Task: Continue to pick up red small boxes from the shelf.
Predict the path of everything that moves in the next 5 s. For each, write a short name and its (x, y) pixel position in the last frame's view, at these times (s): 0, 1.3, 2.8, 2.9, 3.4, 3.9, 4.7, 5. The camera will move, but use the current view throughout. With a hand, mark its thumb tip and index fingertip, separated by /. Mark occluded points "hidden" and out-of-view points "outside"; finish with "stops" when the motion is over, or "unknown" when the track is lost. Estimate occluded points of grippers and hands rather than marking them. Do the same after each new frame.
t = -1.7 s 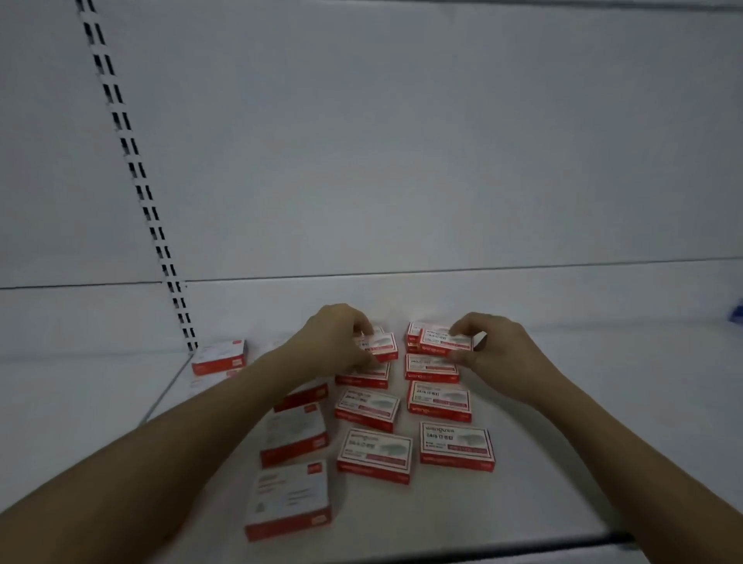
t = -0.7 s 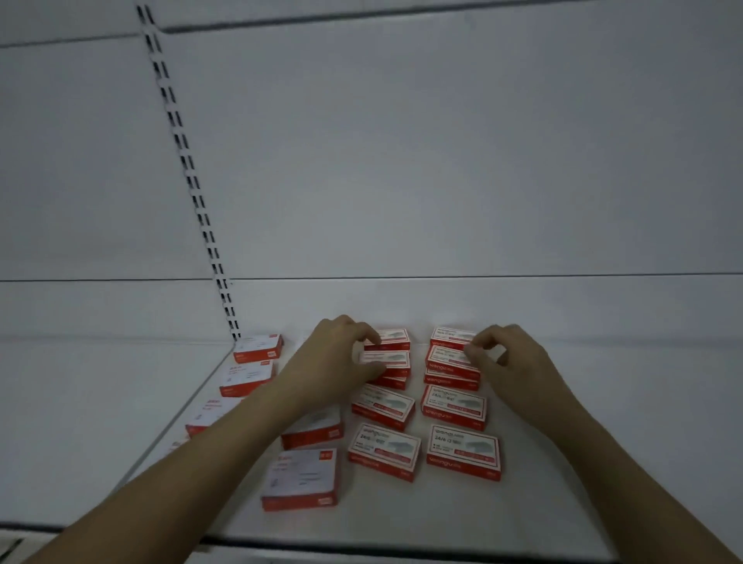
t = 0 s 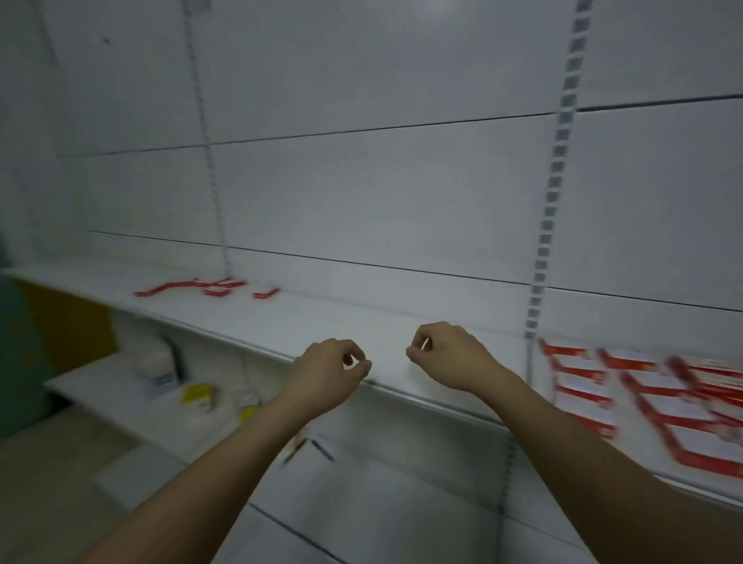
small red and white staple box: (149, 291) (149, 291) (175, 276) (174, 276) (178, 277) (194, 284) (193, 289) (184, 274)
left hand: (370, 359)/(367, 361) (141, 295)/(140, 291) (170, 275)/(171, 267) (170, 274)/(173, 269) (169, 275)/(171, 272) (179, 286)/(180, 273) (167, 290)/(168, 280) (160, 277)/(166, 268)
right hand: (409, 347)/(413, 355) (165, 301)/(170, 301) (167, 282)/(173, 267) (168, 285)/(167, 268) (169, 284)/(171, 271) (184, 286)/(195, 275) (183, 289)/(193, 279) (175, 279)/(179, 269)

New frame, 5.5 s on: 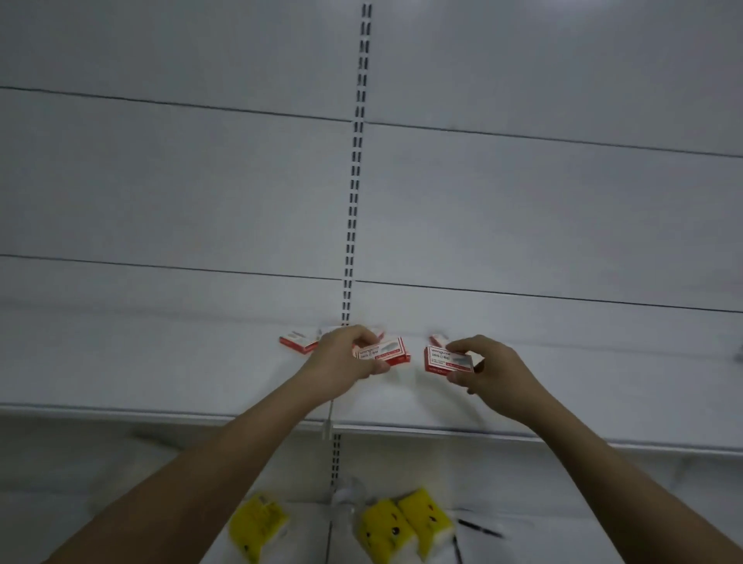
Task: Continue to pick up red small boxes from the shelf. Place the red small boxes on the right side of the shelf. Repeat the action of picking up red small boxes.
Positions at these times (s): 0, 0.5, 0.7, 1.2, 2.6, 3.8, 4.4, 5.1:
small red and white staple box: (448, 362) outside outside outside outside hidden hidden hidden
small red and white staple box: (383, 351) (680, 423) outside outside outside hidden hidden hidden
left hand: (389, 366)/(380, 342) (698, 444)/(672, 408) outside outside outside outside (514, 421)/(477, 413) (398, 361)/(388, 339)
right hand: (450, 375)/(448, 349) outside outside outside outside outside (522, 376)/(509, 368) (447, 351)/(444, 338)

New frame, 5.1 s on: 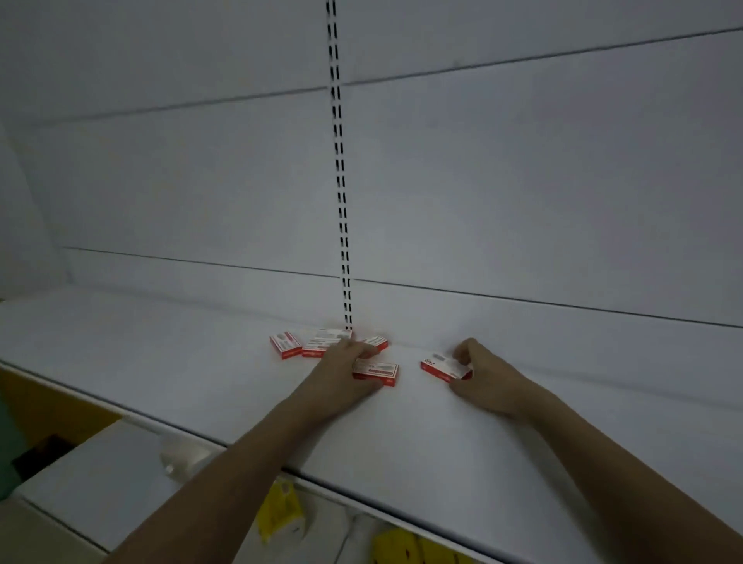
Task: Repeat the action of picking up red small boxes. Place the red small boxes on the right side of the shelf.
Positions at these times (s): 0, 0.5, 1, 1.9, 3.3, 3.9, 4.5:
small red and white staple box: (376, 372) (377, 370) (377, 369) (376, 370) outside hidden hidden
small red and white staple box: (445, 369) (447, 374) (444, 385) (424, 382) hidden hidden hidden
right hand: (451, 380)/(454, 360) (460, 385)/(454, 369) (452, 363)/(451, 364) (421, 401)/(430, 375) unknown

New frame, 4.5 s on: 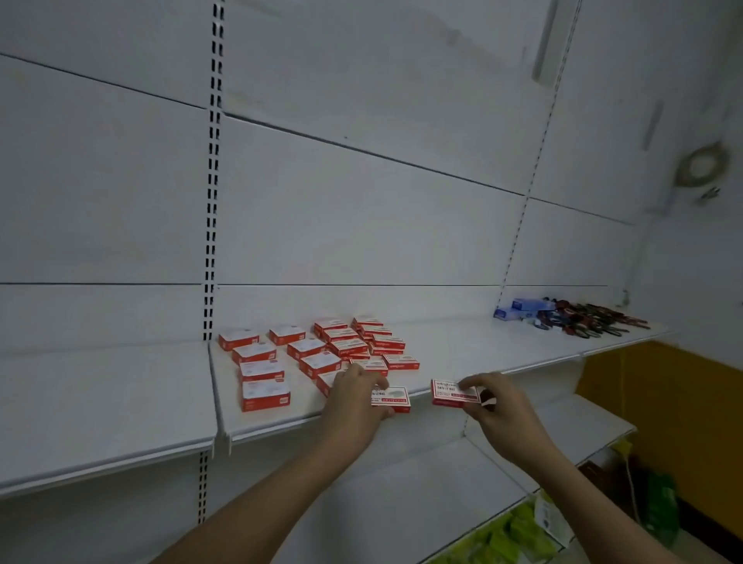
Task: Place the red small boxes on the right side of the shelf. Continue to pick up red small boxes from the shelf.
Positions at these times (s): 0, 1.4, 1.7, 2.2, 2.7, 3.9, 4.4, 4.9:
small red and white staple box: (390, 399) (398, 378) stops
small red and white staple box: (455, 393) (419, 376) stops
left hand: (397, 406)/(389, 376) (237, 390)/(208, 397) outside unknown
right hand: (467, 403)/(459, 388) (262, 386)/(257, 391) outside unknown

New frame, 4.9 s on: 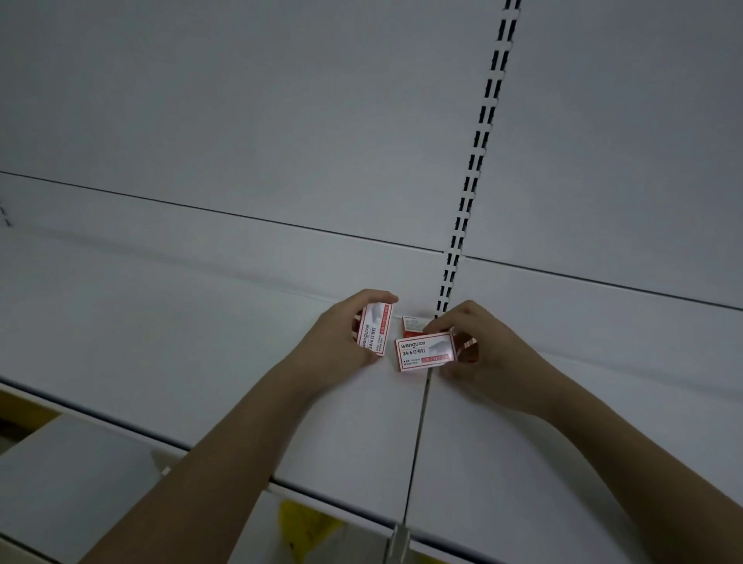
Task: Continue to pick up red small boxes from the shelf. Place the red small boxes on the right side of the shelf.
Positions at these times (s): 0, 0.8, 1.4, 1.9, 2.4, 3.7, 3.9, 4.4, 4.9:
small red and white staple box: (374, 327) (373, 321) (425, 321) hidden hidden hidden hidden hidden hidden
small red and white staple box: (425, 351) (434, 353) (574, 323) hidden hidden hidden hidden hidden hidden
left hand: (381, 353)/(399, 301) (384, 345)/(388, 291) (432, 354)/(435, 298) unknown
right hand: (437, 366)/(424, 333) (434, 378)/(426, 336) (567, 353)/(563, 297) unknown

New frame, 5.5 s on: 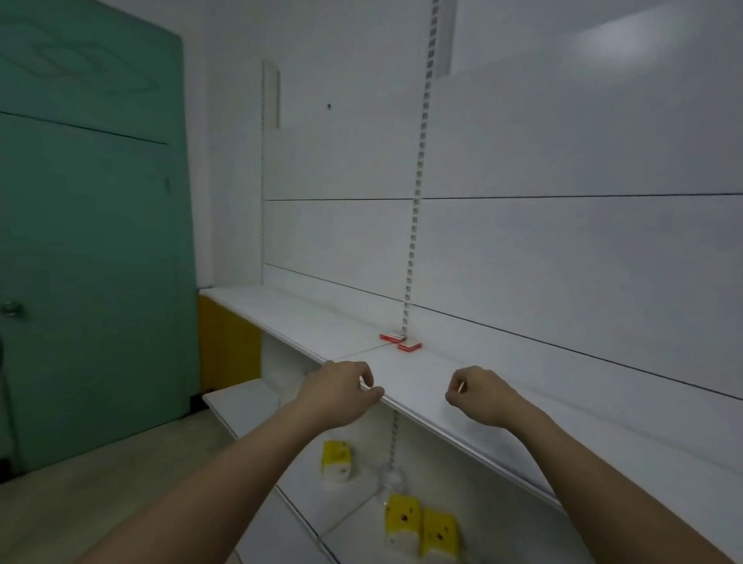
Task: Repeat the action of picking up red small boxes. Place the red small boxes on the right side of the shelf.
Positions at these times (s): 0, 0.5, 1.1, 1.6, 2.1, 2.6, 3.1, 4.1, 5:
small red and white staple box: (391, 336) (391, 336) (393, 336) (399, 339) (394, 328) (392, 337) (397, 336) (397, 337) (479, 334)
small red and white staple box: (410, 345) (410, 345) (409, 342) (409, 342) (419, 346) (415, 352) (415, 350) (418, 352) (530, 362)
left hand: (385, 386)/(372, 385) (358, 341)/(356, 339) (390, 340)/(395, 328) (393, 338)/(398, 333) (390, 319)/(398, 322) (382, 340)/(395, 331) (388, 337)/(398, 331) (389, 342)/(399, 333) (469, 340)/(479, 328)
right hand: (447, 392)/(450, 398) (409, 353)/(406, 349) (394, 337)/(410, 338) (394, 344)/(405, 336) (426, 339)/(414, 340) (429, 347)/(417, 340) (414, 355)/(412, 342) (409, 354)/(418, 346) (517, 370)/(528, 350)

